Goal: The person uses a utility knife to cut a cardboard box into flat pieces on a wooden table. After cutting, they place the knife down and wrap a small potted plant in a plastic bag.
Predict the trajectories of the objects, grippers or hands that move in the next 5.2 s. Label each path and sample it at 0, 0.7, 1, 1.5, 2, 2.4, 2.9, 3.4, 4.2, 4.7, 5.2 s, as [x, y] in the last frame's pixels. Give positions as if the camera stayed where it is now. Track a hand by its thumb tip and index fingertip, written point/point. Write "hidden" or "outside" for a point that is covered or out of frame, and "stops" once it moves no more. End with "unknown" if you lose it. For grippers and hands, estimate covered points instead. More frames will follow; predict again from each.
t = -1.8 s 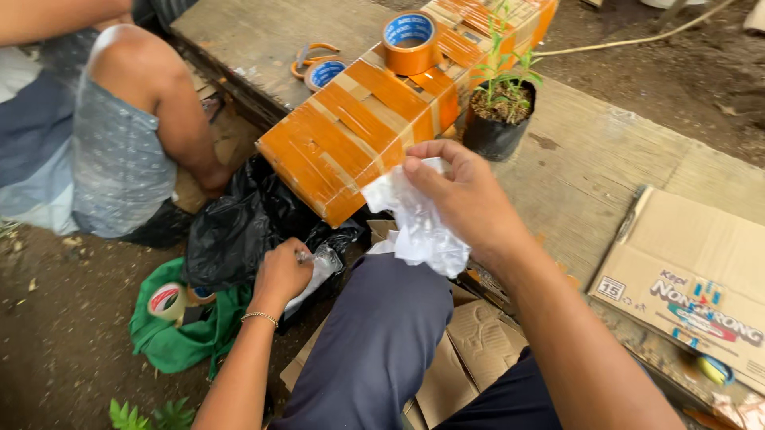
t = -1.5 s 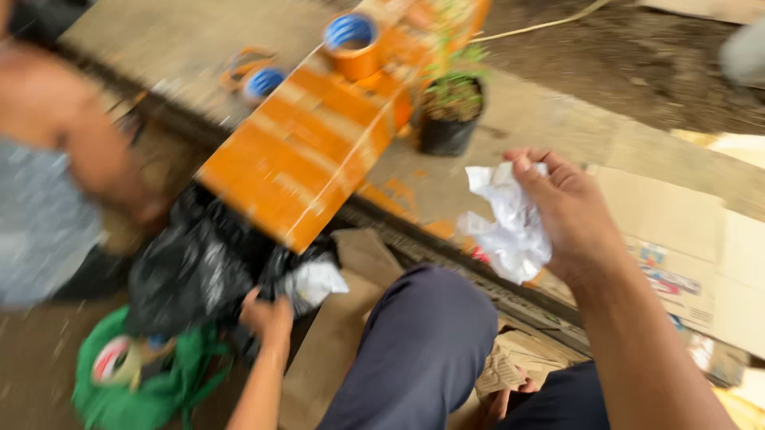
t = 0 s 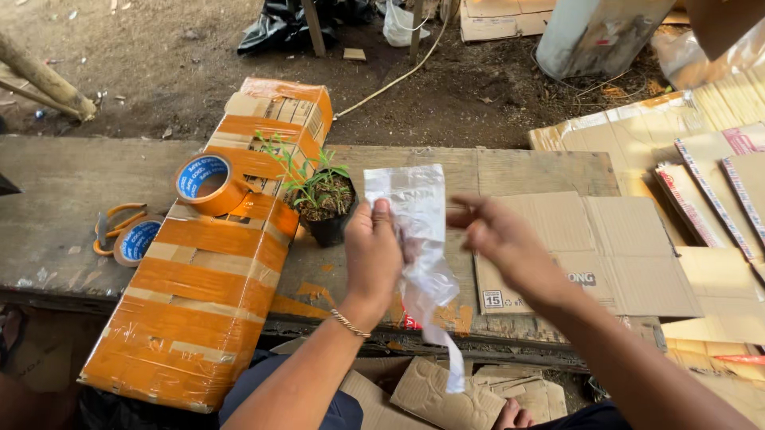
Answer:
thin translucent white plastic bag: [415, 233] [454, 241] [455, 233] [402, 222] [406, 227] [435, 236] [444, 218] [438, 225] [462, 210] [452, 201] [430, 239]
left hand: [383, 200]/[397, 221] [459, 250]/[457, 267] [425, 226]/[431, 257] [398, 205]/[410, 211] [406, 217]/[393, 185] [394, 225]/[358, 173] [423, 248]/[427, 236] [420, 247]/[423, 237] [443, 225]/[445, 229] [384, 194]/[401, 198] [392, 194]/[392, 189]
right hand: [464, 228]/[449, 201] [483, 208]/[480, 203] [518, 201]/[531, 195] [418, 238]/[433, 234] [414, 262]/[427, 219] [444, 250]/[437, 228] [481, 210]/[458, 218] [462, 230]/[444, 236] [472, 216]/[459, 230] [521, 190]/[505, 194] [442, 266]/[453, 209]

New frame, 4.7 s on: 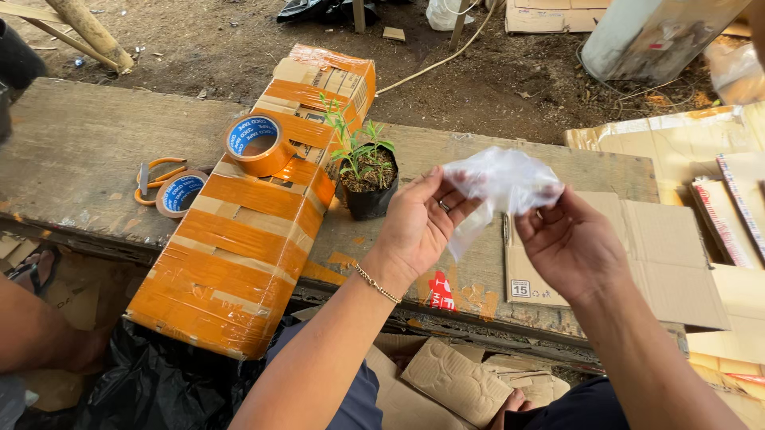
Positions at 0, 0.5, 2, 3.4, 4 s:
thin translucent white plastic bag: [500, 185] [476, 220] [462, 233] [365, 250] [382, 193]
small plant in black pot: [367, 174] [367, 174] [367, 174] [369, 174] [480, 160]
left hand: [434, 172]/[451, 177] [443, 172]/[443, 167] [434, 228]/[427, 197] [357, 245]/[334, 241] [365, 187]/[360, 196]
right hand: [570, 182]/[553, 184] [487, 246]/[504, 192] [479, 228]/[511, 175] [355, 210]/[391, 118] [464, 160]/[480, 148]

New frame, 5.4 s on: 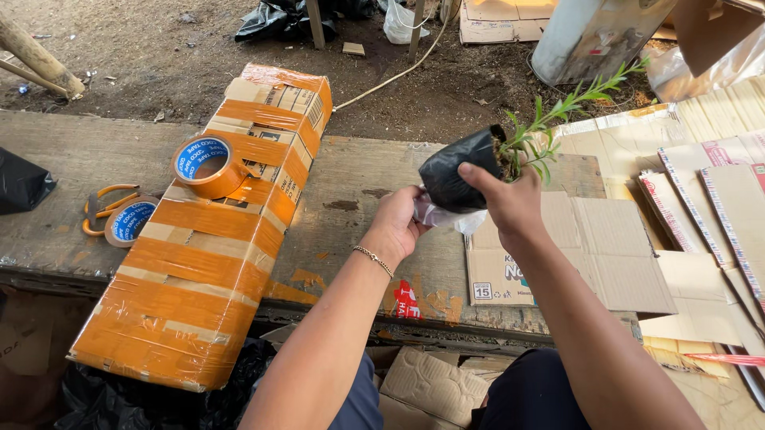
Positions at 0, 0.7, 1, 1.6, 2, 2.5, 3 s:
thin translucent white plastic bag: [447, 216] [440, 232] [443, 233] [439, 206] [441, 208] [444, 197] [455, 157]
small plant in black pot: [480, 165] [479, 190] [488, 187] [498, 184] [496, 197] [502, 184] [519, 157]
left hand: [421, 186]/[431, 187] [404, 166]/[412, 176] [411, 172]/[414, 184] [417, 175]/[427, 184] [436, 184]/[440, 196] [411, 166]/[418, 176] [448, 171]/[457, 179]
right hand: [465, 170]/[486, 154] [479, 215]/[479, 165] [492, 205]/[492, 165] [510, 200]/[497, 165] [504, 222]/[495, 163] [511, 197]/[502, 162] [528, 167]/[515, 144]

